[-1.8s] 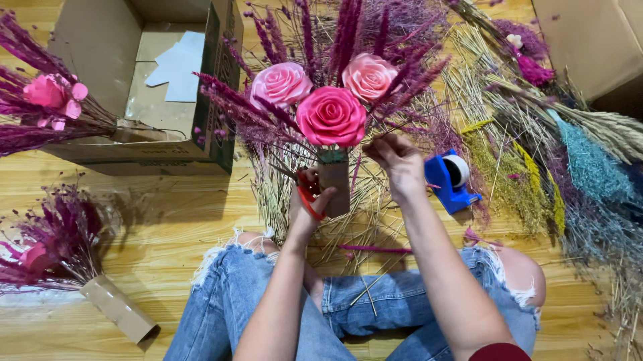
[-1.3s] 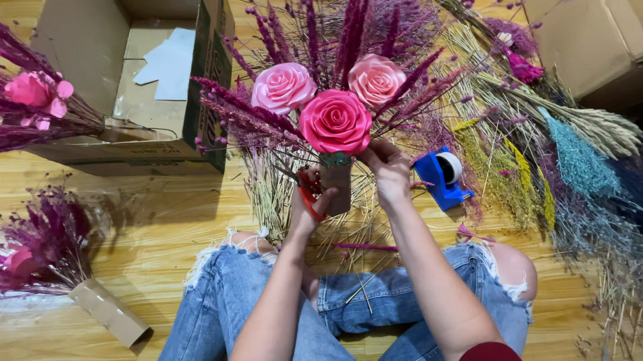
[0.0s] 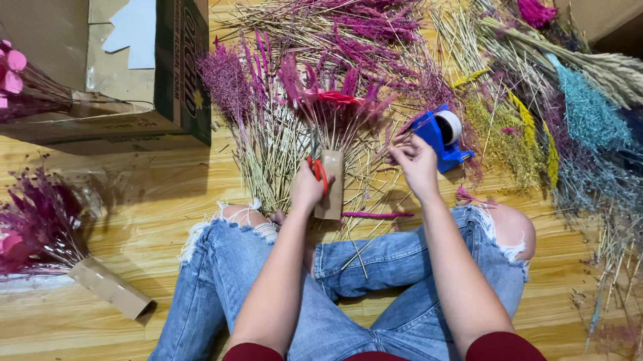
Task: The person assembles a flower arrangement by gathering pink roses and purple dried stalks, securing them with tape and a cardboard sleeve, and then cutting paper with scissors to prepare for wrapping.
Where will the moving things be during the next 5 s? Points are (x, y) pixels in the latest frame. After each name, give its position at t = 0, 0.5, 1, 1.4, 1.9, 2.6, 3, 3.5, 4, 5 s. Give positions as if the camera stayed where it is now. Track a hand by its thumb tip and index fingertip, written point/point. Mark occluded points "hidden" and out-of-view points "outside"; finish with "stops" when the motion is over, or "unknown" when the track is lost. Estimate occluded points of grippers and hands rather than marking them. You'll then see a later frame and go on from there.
pink rose bouquet in cardboard sleeve: (332, 135) (332, 134) (332, 134) (332, 134) (332, 137) (335, 124) (335, 114) (326, 88) (338, 89) (346, 91)
red-handled scissors: (316, 163) (343, 168) (355, 181) (362, 188) (315, 163) (313, 162) (318, 163) (304, 153) (313, 162) (318, 167)
thin dried sprig with purple buds: (410, 135) (392, 140) (406, 139) (407, 141) (392, 136) (386, 121) (414, 104) (423, 92) stops
left hand: (336, 181)/(314, 174) (361, 177)/(348, 171) (353, 204)/(346, 184) (356, 208)/(349, 196) (342, 181)/(318, 178) (347, 177)/(323, 174) (352, 178)/(323, 172) (337, 169)/(306, 159) (347, 170)/(321, 162) (351, 166)/(322, 159)
right hand: (390, 151)/(392, 144) (365, 164)/(366, 158) (388, 156)/(393, 151) (391, 158)/(396, 155) (371, 141)/(374, 142) (370, 131)/(371, 130) (407, 112)/(406, 109) (412, 108)/(409, 106) (406, 105)/(413, 106) (368, 131)/(374, 131)

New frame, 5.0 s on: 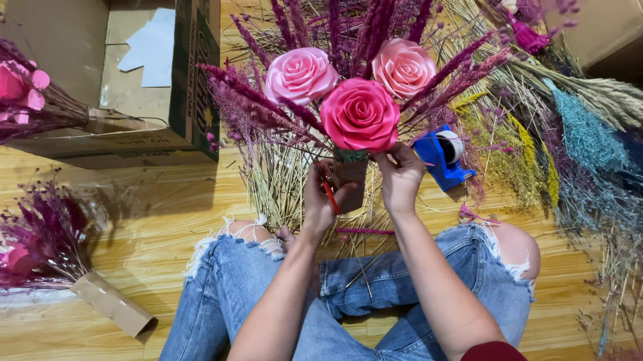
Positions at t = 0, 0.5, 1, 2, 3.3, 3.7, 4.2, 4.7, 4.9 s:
pink rose bouquet in cardboard sleeve: (354, 115) (357, 118) (365, 126) (366, 126) (359, 126) (365, 115) (503, 105) (528, 108) (524, 108)
thin dried sprig with purple buds: (427, 115) (432, 114) (502, 111) (542, 95) (455, 120) hidden hidden hidden hidden
left hand: (358, 187)/(330, 180) (356, 189)/(329, 181) (358, 197)/(332, 186) (356, 202)/(336, 181) (354, 198)/(325, 185) (356, 191)/(328, 178) (338, 181)/(324, 188) (340, 192)/(332, 196) (329, 191)/(328, 186)
right hand: (374, 153)/(380, 153) (372, 155)/(377, 148) (443, 136)/(448, 126) (590, 65)/(570, 64) (386, 127)/(406, 111) (348, 197)/(364, 156) (476, 123)/(507, 133) (503, 137)/(515, 125) (501, 141)/(515, 132)

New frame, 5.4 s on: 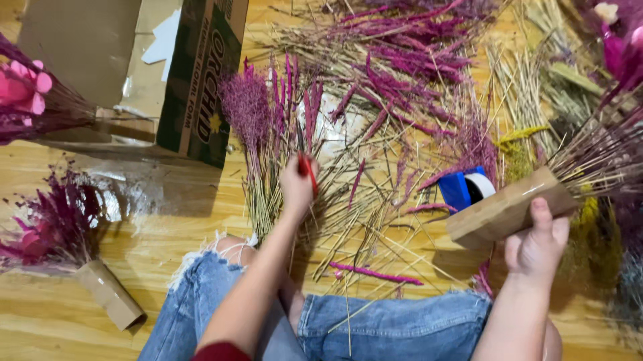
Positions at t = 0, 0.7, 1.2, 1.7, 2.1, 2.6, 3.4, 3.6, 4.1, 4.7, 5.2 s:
pink rose bouquet in cardboard sleeve: (581, 165) (567, 145) (557, 148) (546, 140) (555, 139) (577, 160) (564, 184) (563, 180) (534, 157) (393, 173) (391, 183)
red-handled scissors: (303, 160) (321, 58) (309, 51) (289, 52) (239, 91) (255, 150) (372, 255) (424, 296) (431, 269) (363, 205) (348, 221)
thin dried sprig with purple buds: hidden hidden hidden (312, 43) (311, 61) (322, 134) (400, 233) (399, 231) (398, 223) (395, 209) (399, 218)
left hand: (316, 169)/(319, 169) (323, 75)/(313, 66) (315, 64)/(311, 67) (306, 63)/(299, 58) (295, 93)/(283, 87) (307, 145)/(296, 138) (373, 264)/(382, 248) (423, 293)/(443, 281) (452, 258)/(447, 251) (384, 234)/(375, 222) (391, 235)/(385, 224)
right hand: (541, 207)/(556, 192) (515, 210)/(530, 194) (501, 212)/(513, 196) (487, 204)/(506, 189) (492, 211)/(508, 189) (517, 210)/(541, 196) (527, 206)/(555, 190) (528, 199)/(559, 187) (484, 180)/(522, 175) (375, 214)/(401, 198) (394, 222)/(425, 198)

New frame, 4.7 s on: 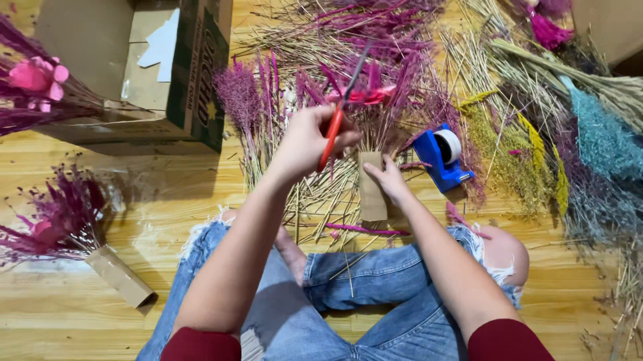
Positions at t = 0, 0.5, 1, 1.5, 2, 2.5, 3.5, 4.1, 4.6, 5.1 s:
red-handled scissors: (341, 108) (333, 139) (358, 158) (327, 198) (315, 203) stops
thin dried sprig with purple buds: (367, 125) (373, 144) (395, 153) (414, 143) (372, 160) (355, 163) (353, 157) (354, 157) (353, 156) (368, 161)
left hand: (361, 146)/(354, 140) (368, 157)/(363, 155) (392, 172)/(382, 162) (328, 216)/(322, 208) (367, 179)/(366, 173) (353, 175)/(354, 171) (352, 170)/(351, 166) (353, 169)/(352, 162) (348, 171)/(349, 166) (357, 176)/(350, 164)
right hand: (357, 167)/(379, 157) (374, 173)/(397, 150) (391, 156)/(388, 154) (406, 152)/(405, 155) (367, 164)/(369, 161) (439, 152)/(444, 146) (467, 192)/(476, 193) (359, 167)/(356, 163) (358, 164)/(357, 160) (384, 166)/(386, 166)

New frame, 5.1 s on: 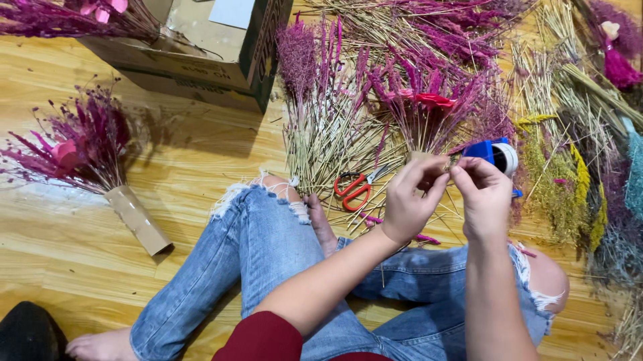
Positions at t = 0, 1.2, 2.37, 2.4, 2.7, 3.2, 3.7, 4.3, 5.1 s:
thin dried sprig with purple buds: (451, 163) (465, 177) (476, 185) (479, 186) (474, 175) (467, 171) (461, 170) (468, 179) (497, 146)
left hand: (447, 178)/(448, 164) (461, 192)/(461, 188) (463, 196)/(470, 206) (464, 197)/(471, 208) (469, 201)/(460, 188) (459, 194)/(461, 208) (452, 196)/(452, 197) (453, 195)/(466, 204) (351, 189)/(349, 195)
right hand: (456, 171)/(458, 172) (458, 184)/(460, 184) (460, 189)/(465, 186) (461, 190)/(466, 187) (457, 178)/(462, 182) (460, 184)/(466, 182) (449, 174)/(454, 171) (477, 169)/(459, 166) (499, 148)/(498, 144)

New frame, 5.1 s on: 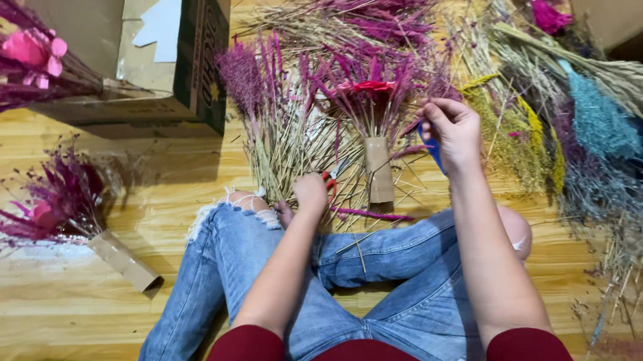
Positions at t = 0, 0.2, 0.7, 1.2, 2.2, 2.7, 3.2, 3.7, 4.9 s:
pink rose bouquet in cardboard sleeve: (374, 122) (374, 122) (374, 122) (374, 122) (374, 119) (381, 112) (379, 119) (383, 120) (384, 133)
red-handled scissors: (331, 178) (324, 181) (343, 185) (324, 186) (292, 190) stops
thin dried sprig with purple buds: (424, 108) (428, 104) (368, 115) (350, 121) (330, 147) (322, 140) (326, 130) (327, 135) (316, 149)
left hand: (316, 182)/(317, 188) (315, 197)/(308, 198) (343, 207)/(332, 193) (314, 204)/(313, 202) (332, 153)/(331, 152) (322, 141)/(321, 142) (323, 133)/(322, 133) (330, 138)/(329, 136) (343, 152)/(339, 146)
right hand: (425, 110)/(425, 106) (428, 102)/(428, 100) (365, 111)/(366, 108) (353, 119)/(353, 117) (358, 158)/(394, 136) (365, 157)/(396, 139) (360, 175)/(396, 149) (360, 179)/(398, 153) (353, 180)/(390, 159)

